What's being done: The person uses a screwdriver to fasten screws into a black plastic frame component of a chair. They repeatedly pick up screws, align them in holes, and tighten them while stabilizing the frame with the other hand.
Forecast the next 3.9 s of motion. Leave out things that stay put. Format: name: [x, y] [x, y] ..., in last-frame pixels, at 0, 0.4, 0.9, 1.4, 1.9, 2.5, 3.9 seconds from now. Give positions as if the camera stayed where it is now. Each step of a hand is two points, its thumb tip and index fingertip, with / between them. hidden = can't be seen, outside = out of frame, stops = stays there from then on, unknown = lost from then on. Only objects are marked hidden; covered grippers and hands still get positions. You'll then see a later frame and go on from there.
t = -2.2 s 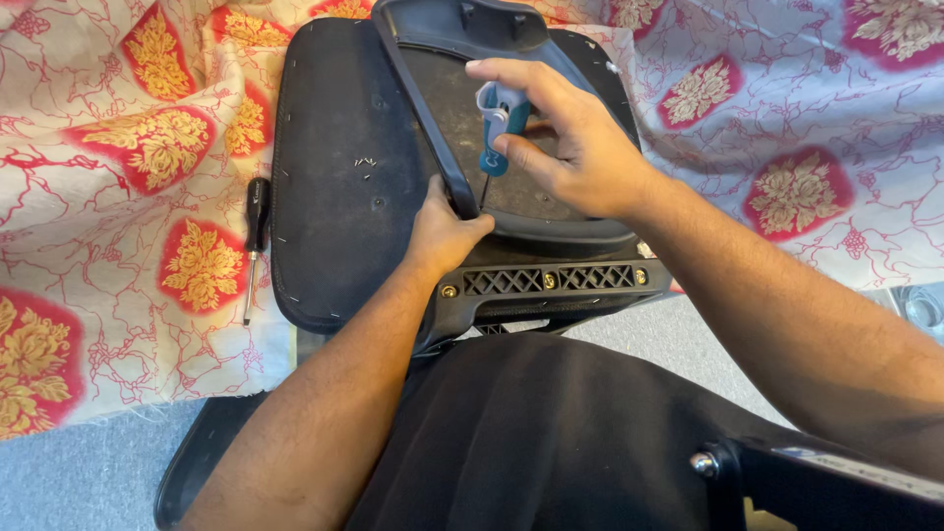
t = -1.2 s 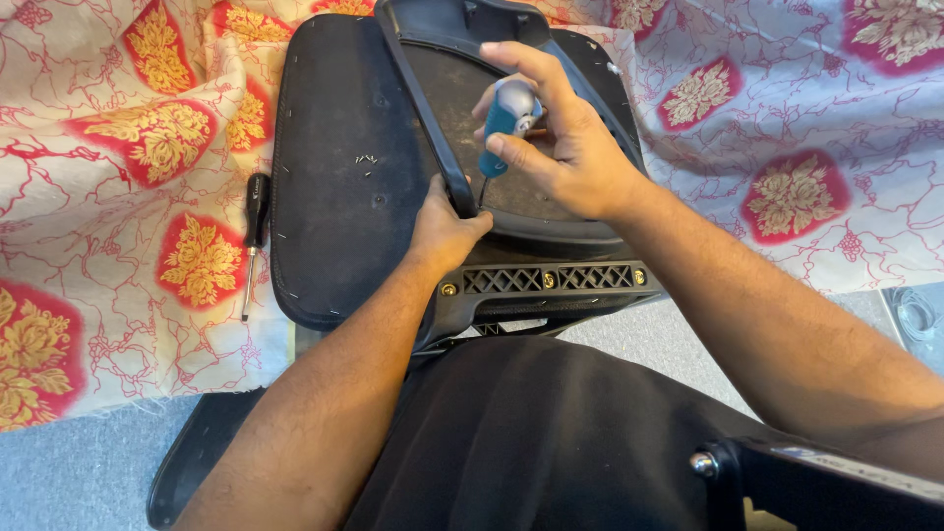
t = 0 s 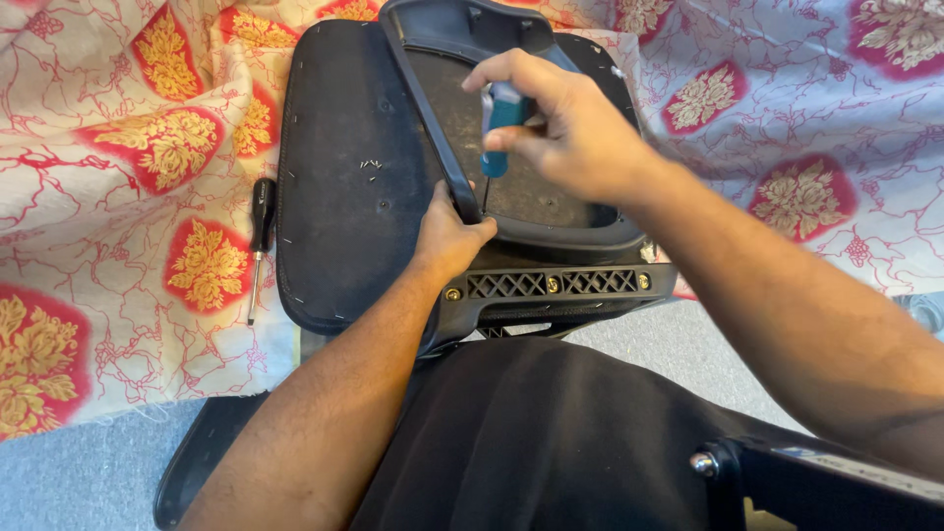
teal and white screwdriver: [499, 142] [499, 142] [513, 137] [496, 145] [500, 138] [497, 133] [516, 130]
right hand: [483, 139]/[467, 81] [491, 143]/[467, 82] [494, 120]/[511, 58] [480, 136]/[491, 87] [484, 142]/[491, 68] [483, 128]/[495, 60] [529, 125]/[508, 83]

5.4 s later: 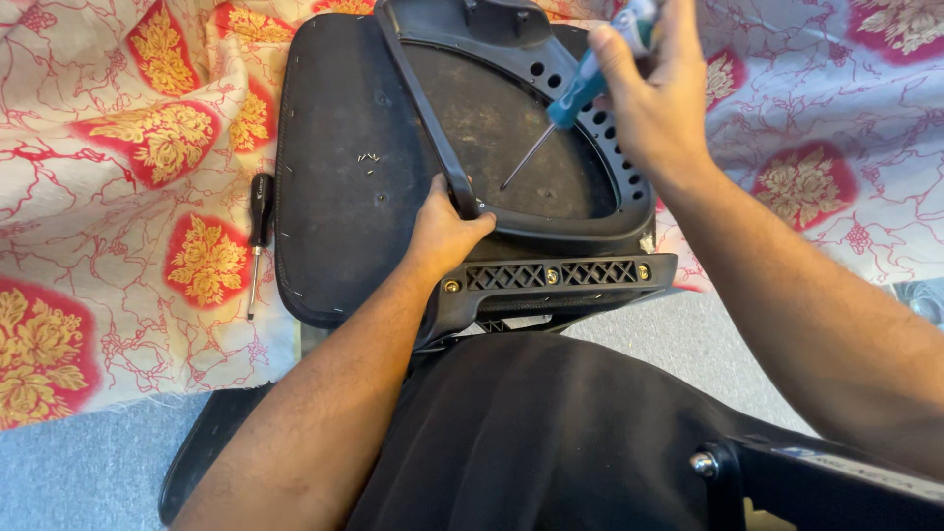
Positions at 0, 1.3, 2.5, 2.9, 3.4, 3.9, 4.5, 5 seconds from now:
teal and white screwdriver: [581, 89] [622, 175] [632, 149] [629, 149] [645, 141] [615, 141] [604, 147] [582, 154]
left hand: [491, 216]/[466, 186] [376, 162]/[373, 162] [547, 216]/[541, 216] [546, 219]/[545, 218] [535, 221]/[536, 218] stops
right hand: [598, 32]/outside [682, 139]/[672, 142] [697, 135]/[699, 139] [695, 135]/[697, 137] [695, 113]/[703, 108] [630, 113]/[660, 69] [614, 123]/[644, 73] [600, 158]/[609, 87]

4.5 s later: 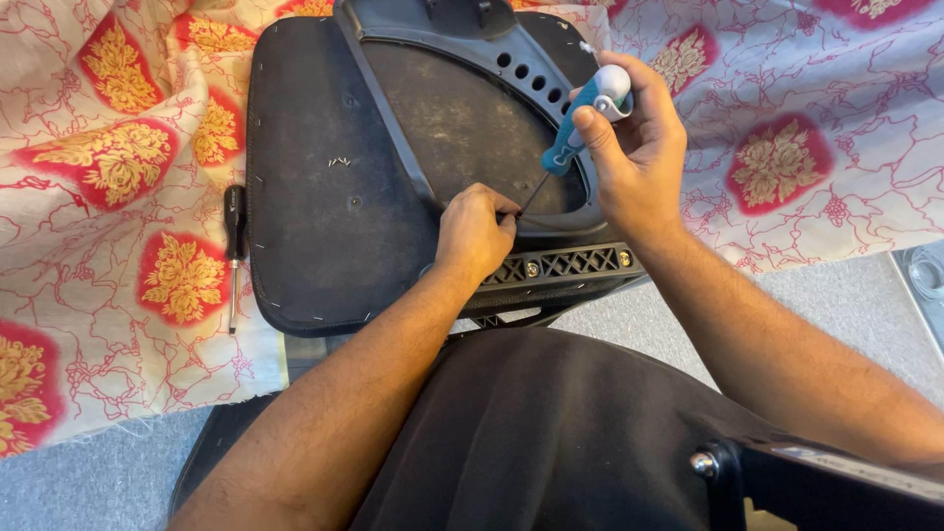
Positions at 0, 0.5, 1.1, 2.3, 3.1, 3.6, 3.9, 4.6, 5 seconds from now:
teal and white screwdriver: [571, 139] [548, 149] [544, 149] [547, 144] [552, 146] [539, 135] [543, 143] [548, 137] [551, 137]
left hand: [510, 219]/[515, 213] [506, 218]/[514, 208] [535, 259]/[512, 216] stops
right hand: [579, 114]/[606, 61] [566, 151]/[571, 78] [549, 141]/[545, 65] [547, 142]/[542, 74] [540, 134]/[543, 68] [528, 139]/[521, 60] [522, 129]/[535, 69] [540, 147]/[536, 68] [542, 144]/[542, 63]

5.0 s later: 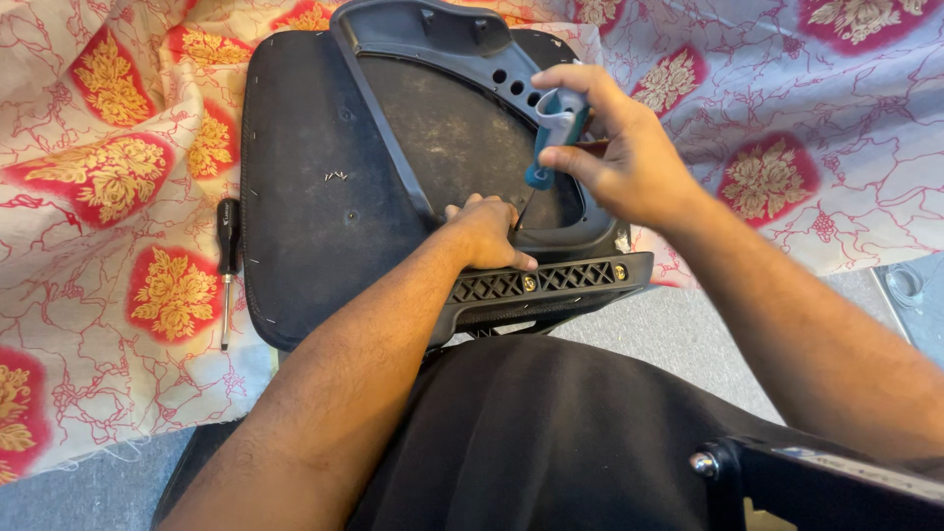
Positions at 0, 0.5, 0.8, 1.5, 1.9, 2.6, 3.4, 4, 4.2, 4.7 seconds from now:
teal and white screwdriver: [547, 153] [553, 154] [541, 158] [544, 156] [552, 154] [542, 155] [527, 157] [552, 152] [546, 150] [549, 160]
right hand: [538, 160]/[538, 83] [538, 140]/[569, 81] [529, 159]/[540, 90] [538, 161]/[535, 83] [558, 151]/[555, 83] [532, 137]/[554, 85] [501, 123]/[512, 81] [537, 143]/[554, 93] [547, 145]/[543, 86] [554, 155]/[543, 106]

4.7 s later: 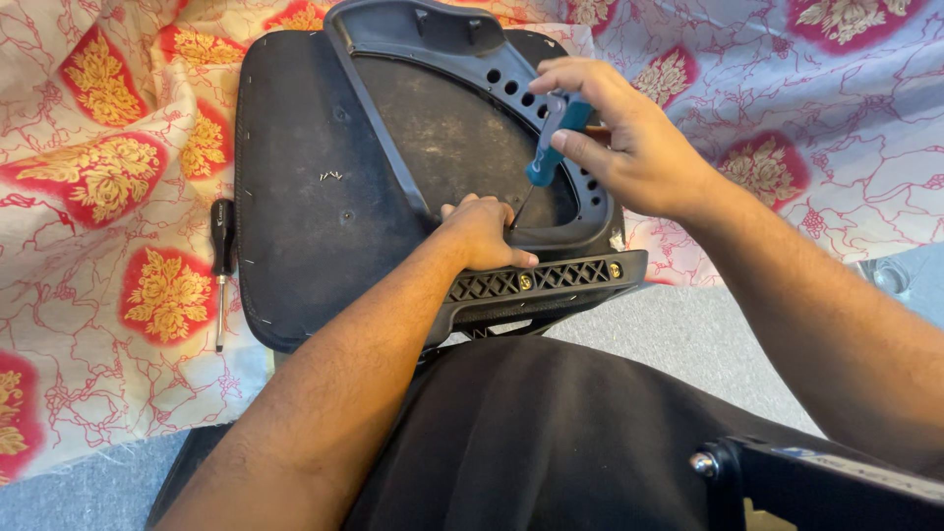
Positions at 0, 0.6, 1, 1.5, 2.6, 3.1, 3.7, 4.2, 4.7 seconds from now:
teal and white screwdriver: [549, 152] [645, 104] [690, 193] [628, 253] [626, 253] [627, 257] [624, 256] stops
left hand: [534, 268]/[507, 224] [539, 247]/[516, 230] [524, 223]/[519, 229] [569, 225]/[566, 225] [574, 224]/[567, 224] [592, 217]/[581, 232] [593, 190]/[575, 207] [566, 204]/[572, 215] [406, 145]/[402, 150]
right hand: [554, 147]/[543, 97] [656, 79]/[694, 41] [673, 124]/[682, 116] [595, 197]/[602, 194] [597, 198]/[604, 197] [603, 194]/[611, 199] [602, 196]/[607, 201] [598, 197]/[604, 204] [597, 194]/[603, 210]

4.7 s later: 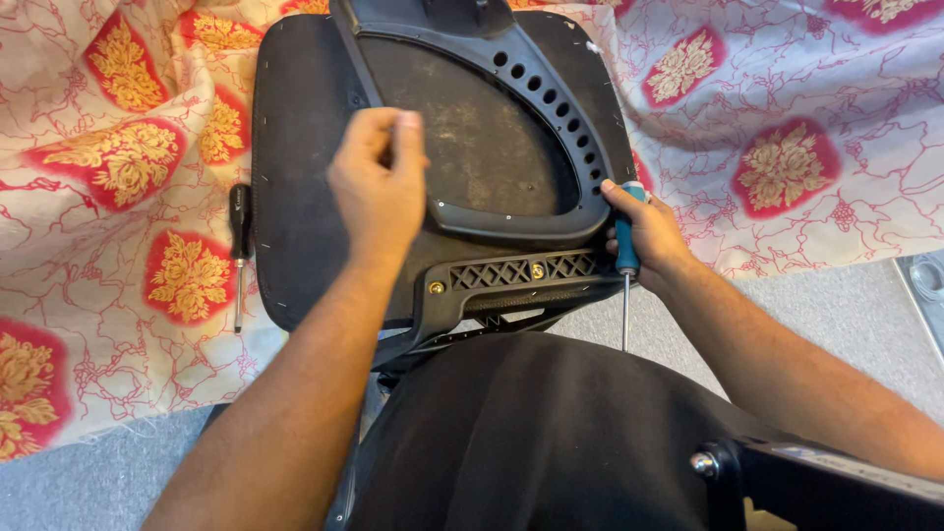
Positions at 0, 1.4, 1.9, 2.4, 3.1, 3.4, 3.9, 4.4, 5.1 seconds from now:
teal and white screwdriver: [627, 251] [626, 248] [626, 247] [625, 245] [623, 247] [624, 247] [624, 246] [621, 246] [639, 88]
small silver screw: hidden [560, 182] hidden hidden hidden hidden [574, 199] stops
left hand: [411, 131]/[408, 137] [575, 184]/[572, 178] [578, 196]/[578, 192] [579, 195]/[577, 194] [578, 199]/[573, 195] [574, 202]/[569, 200] [570, 200]/[567, 198] stops
right hand: [606, 184]/[612, 201] [608, 178]/[614, 198] [608, 175]/[610, 193] [606, 174]/[609, 194] [604, 177]/[608, 196] [605, 178]/[608, 196] [606, 175]/[610, 195] [605, 175]/[608, 196] [654, 76]/[683, 15]

